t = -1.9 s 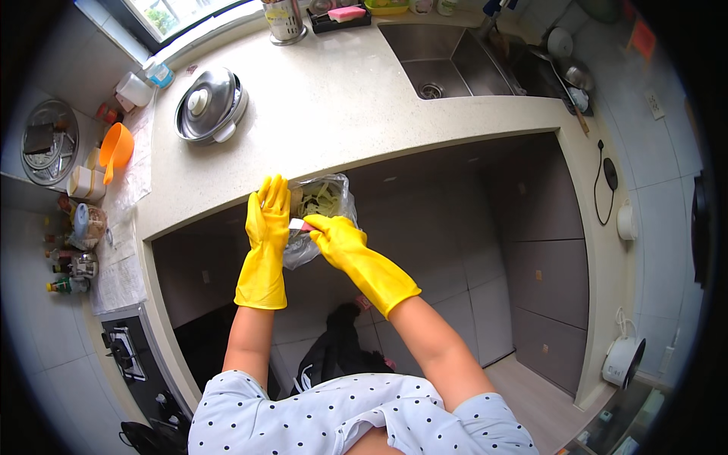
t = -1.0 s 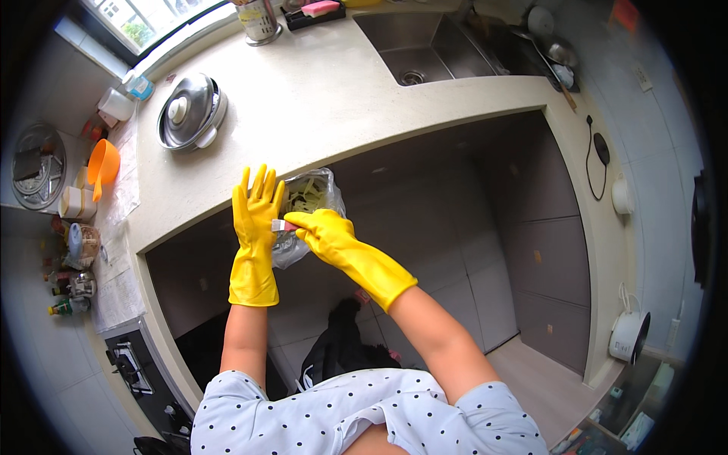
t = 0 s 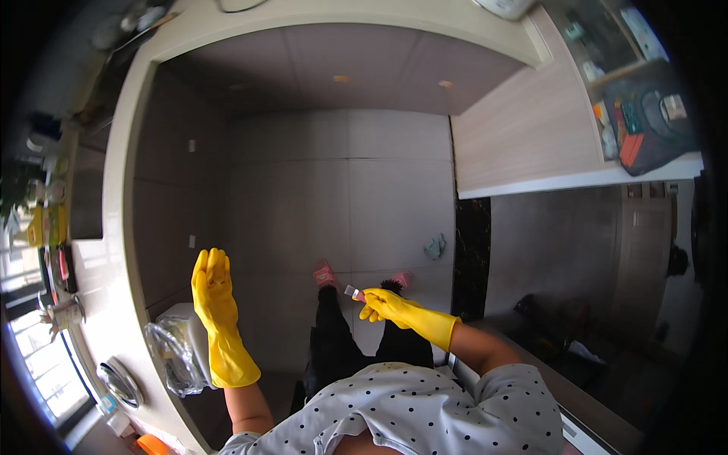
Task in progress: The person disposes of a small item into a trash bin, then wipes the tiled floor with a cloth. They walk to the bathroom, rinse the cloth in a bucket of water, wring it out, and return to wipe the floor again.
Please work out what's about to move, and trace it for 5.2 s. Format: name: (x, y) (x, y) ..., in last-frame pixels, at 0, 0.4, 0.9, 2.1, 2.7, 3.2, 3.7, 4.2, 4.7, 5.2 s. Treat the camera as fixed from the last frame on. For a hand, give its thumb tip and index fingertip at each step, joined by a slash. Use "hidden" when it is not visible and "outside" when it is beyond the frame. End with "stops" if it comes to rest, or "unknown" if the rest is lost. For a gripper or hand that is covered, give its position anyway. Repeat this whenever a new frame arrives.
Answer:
small red-handled scraper: (356, 295) (419, 268) (419, 232) (425, 218) (418, 209) (399, 220) (251, 333) (182, 358) (172, 344) (174, 351)
left hand: (196, 275)/(210, 260) (345, 210)/(349, 205) (411, 198)/(416, 194) (417, 213)/(425, 207) (414, 207)/(422, 204) (394, 223)/(401, 208) (248, 349)/(234, 332) (177, 378)/(164, 368) (159, 374)/(167, 357) (149, 376)/(155, 356)
right hand: (366, 296)/(358, 297) (422, 268)/(414, 272) (417, 233)/(411, 233) (425, 220)/(421, 224) (419, 211)/(413, 211) (404, 222)/(397, 229) (255, 336)/(266, 343) (181, 362)/(193, 364) (174, 346)/(173, 341) (177, 352)/(174, 348)

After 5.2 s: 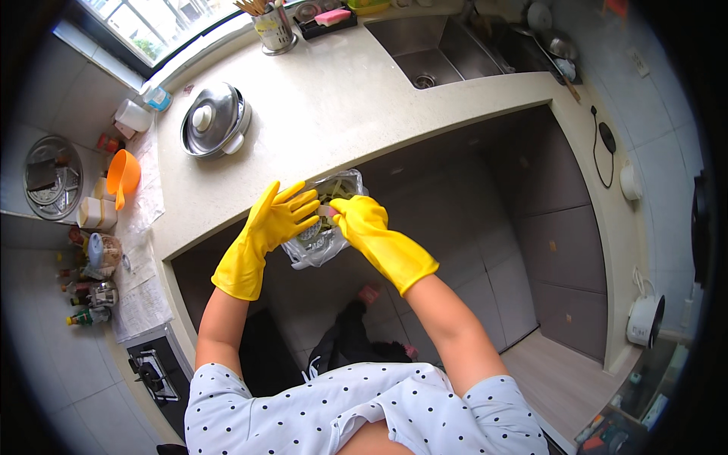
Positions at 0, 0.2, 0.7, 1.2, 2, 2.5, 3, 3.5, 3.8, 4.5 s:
small red-handled scraper: (330, 210) (313, 222) (311, 225) (334, 206) (334, 299) (295, 395) (301, 394) hidden hidden hidden
left hand: (276, 182)/(307, 184) (267, 185)/(300, 186) (268, 184)/(298, 182) (281, 188)/(309, 186) (320, 307)/(326, 290) (290, 399)/(287, 406) (300, 402)/(296, 404) (317, 394)/(312, 392) (301, 383)/(299, 379) (421, 327)/(418, 324)
right hand: (333, 216)/(332, 209) (318, 224)/(315, 213) (321, 229)/(319, 223) (337, 210)/(341, 205) (338, 305)/(341, 300) (358, 339)/(358, 335) (351, 338)/(351, 333) (350, 334)/(348, 330) (387, 327)/(382, 322) (435, 398)/(429, 396)

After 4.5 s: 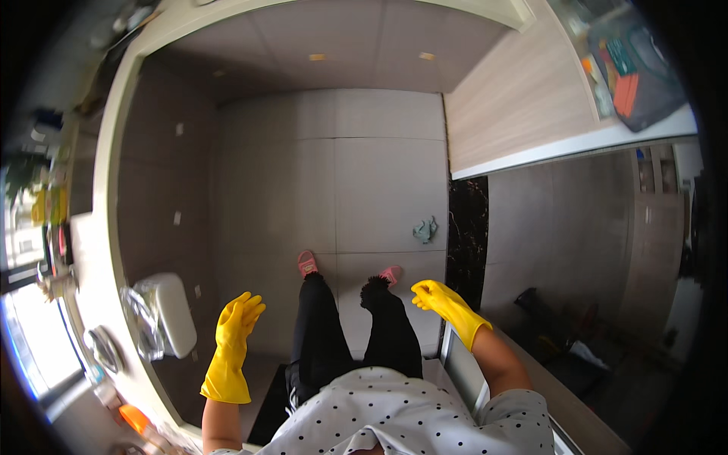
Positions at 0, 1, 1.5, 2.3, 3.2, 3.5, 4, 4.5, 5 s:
gray-green cloth: (425, 230) (430, 229) (402, 175) (366, 189) (363, 148) (340, 168) (422, 177) (378, 199) (381, 183)
left hand: (238, 305)/(248, 298) (350, 176)/(351, 172) (364, 175)/(364, 173) (345, 173)/(347, 168) (289, 196)/(289, 192) (291, 196)/(291, 193) (278, 208)/(277, 205) (284, 203)/(283, 200) (286, 209)/(286, 206)
right hand: (415, 287)/(413, 290) (421, 229)/(431, 225) (400, 181)/(405, 174) (364, 198)/(363, 190) (360, 154)/(363, 144) (346, 174)/(339, 170) (413, 179)/(416, 174) (380, 206)/(374, 201) (381, 191)/(378, 184)

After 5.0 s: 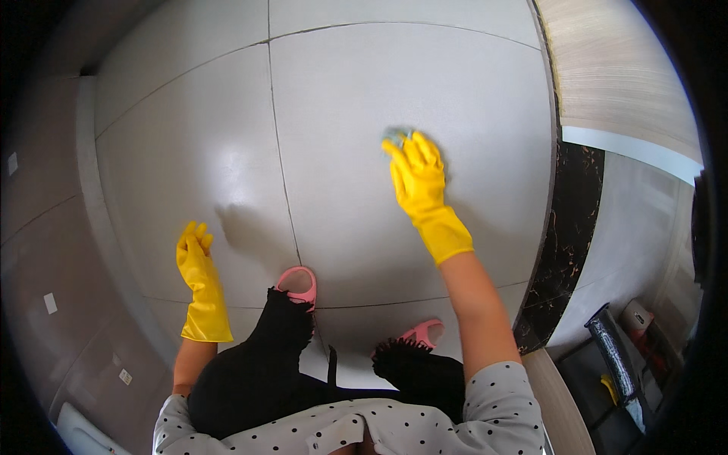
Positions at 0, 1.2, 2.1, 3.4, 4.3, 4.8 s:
gray-green cloth: (399, 140) (404, 194) (484, 128) (330, 273) (505, 238) (390, 134)
left hand: (189, 235)/(191, 225) (209, 226)/(215, 215) (210, 221)/(216, 210) (321, 264)/(329, 248) (271, 225)/(284, 210) (271, 215)/(285, 201)
right hand: (399, 165)/(391, 146) (394, 221)/(396, 198) (469, 138)/(476, 126) (327, 237)/(314, 236) (497, 237)/(508, 231) (376, 142)/(397, 125)

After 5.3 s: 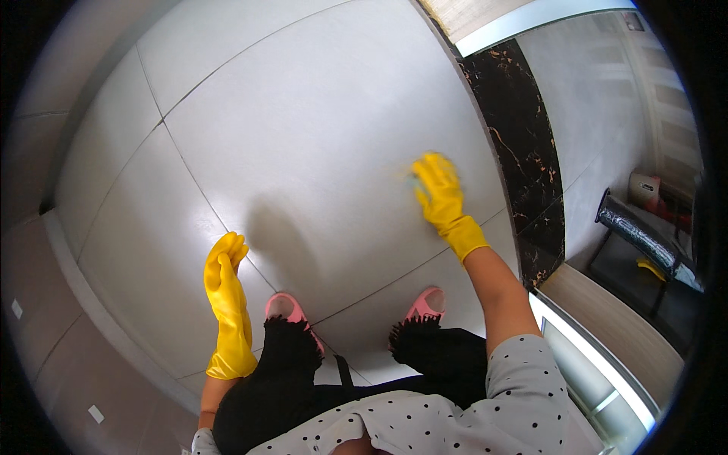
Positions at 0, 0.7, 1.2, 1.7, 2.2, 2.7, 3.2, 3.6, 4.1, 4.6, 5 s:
gray-green cloth: (419, 179) (392, 196) (261, 124) (379, 130) (280, 193) (447, 121) (324, 210) (426, 128) (394, 102) (305, 158) (293, 231)
left hand: (221, 255)/(228, 239) (199, 262)/(204, 244) (198, 279)/(203, 263) (167, 304)/(168, 289) (200, 358)/(198, 352) (187, 334)/(186, 325) (178, 309)/(177, 298) (172, 309)/(172, 297) (170, 303)/(171, 291) (177, 277)/(177, 261) (280, 279)/(267, 251)
right hand: (418, 185)/(417, 168) (400, 200)/(394, 185) (248, 151)/(248, 128) (377, 136)/(377, 126) (279, 212)/(272, 192) (441, 122)/(449, 110) (324, 227)/(319, 204) (425, 131)/(428, 117) (391, 107)/(397, 90) (311, 134)/(291, 126) (300, 201)/(278, 196)

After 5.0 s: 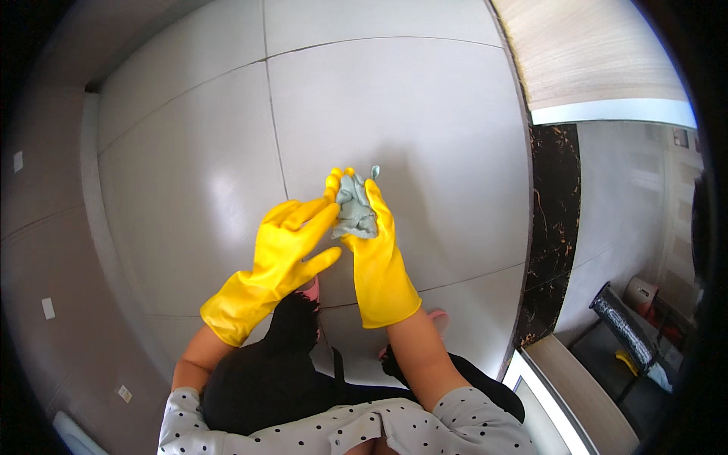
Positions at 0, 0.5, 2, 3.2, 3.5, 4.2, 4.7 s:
gray-green cloth: (355, 208) (320, 242) (307, 229) (316, 250) (293, 169) (335, 129) (387, 124)
left hand: (329, 246)/(333, 213) (306, 219)/(304, 218) (293, 224)/(284, 238) (306, 274)/(317, 295) (233, 281)/(253, 291) (213, 308)/(229, 306) (210, 287)/(226, 285)
right hand: (372, 184)/(353, 172) (327, 214)/(301, 220) (316, 211)/(306, 203) (322, 225)/(311, 231) (294, 175)/(291, 161) (343, 133)/(327, 117) (285, 171)/(275, 159)

